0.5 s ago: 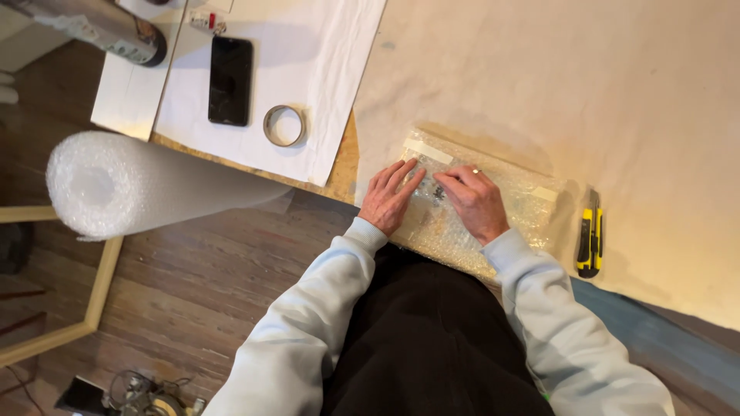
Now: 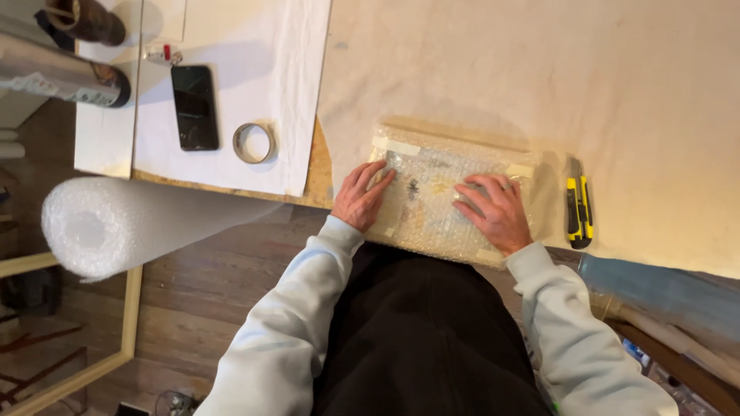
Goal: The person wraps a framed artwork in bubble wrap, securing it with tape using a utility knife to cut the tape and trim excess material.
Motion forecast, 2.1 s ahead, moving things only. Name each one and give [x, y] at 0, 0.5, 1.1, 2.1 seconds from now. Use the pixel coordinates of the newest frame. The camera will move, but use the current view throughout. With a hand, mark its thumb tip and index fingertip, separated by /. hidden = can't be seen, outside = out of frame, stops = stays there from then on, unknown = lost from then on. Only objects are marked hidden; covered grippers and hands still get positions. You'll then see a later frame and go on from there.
left hand: [377, 198]/[393, 173] [429, 212]/[439, 183] stops
right hand: [458, 206]/[460, 190] [458, 204]/[460, 198] [458, 203]/[458, 182] [453, 223]/[459, 195]

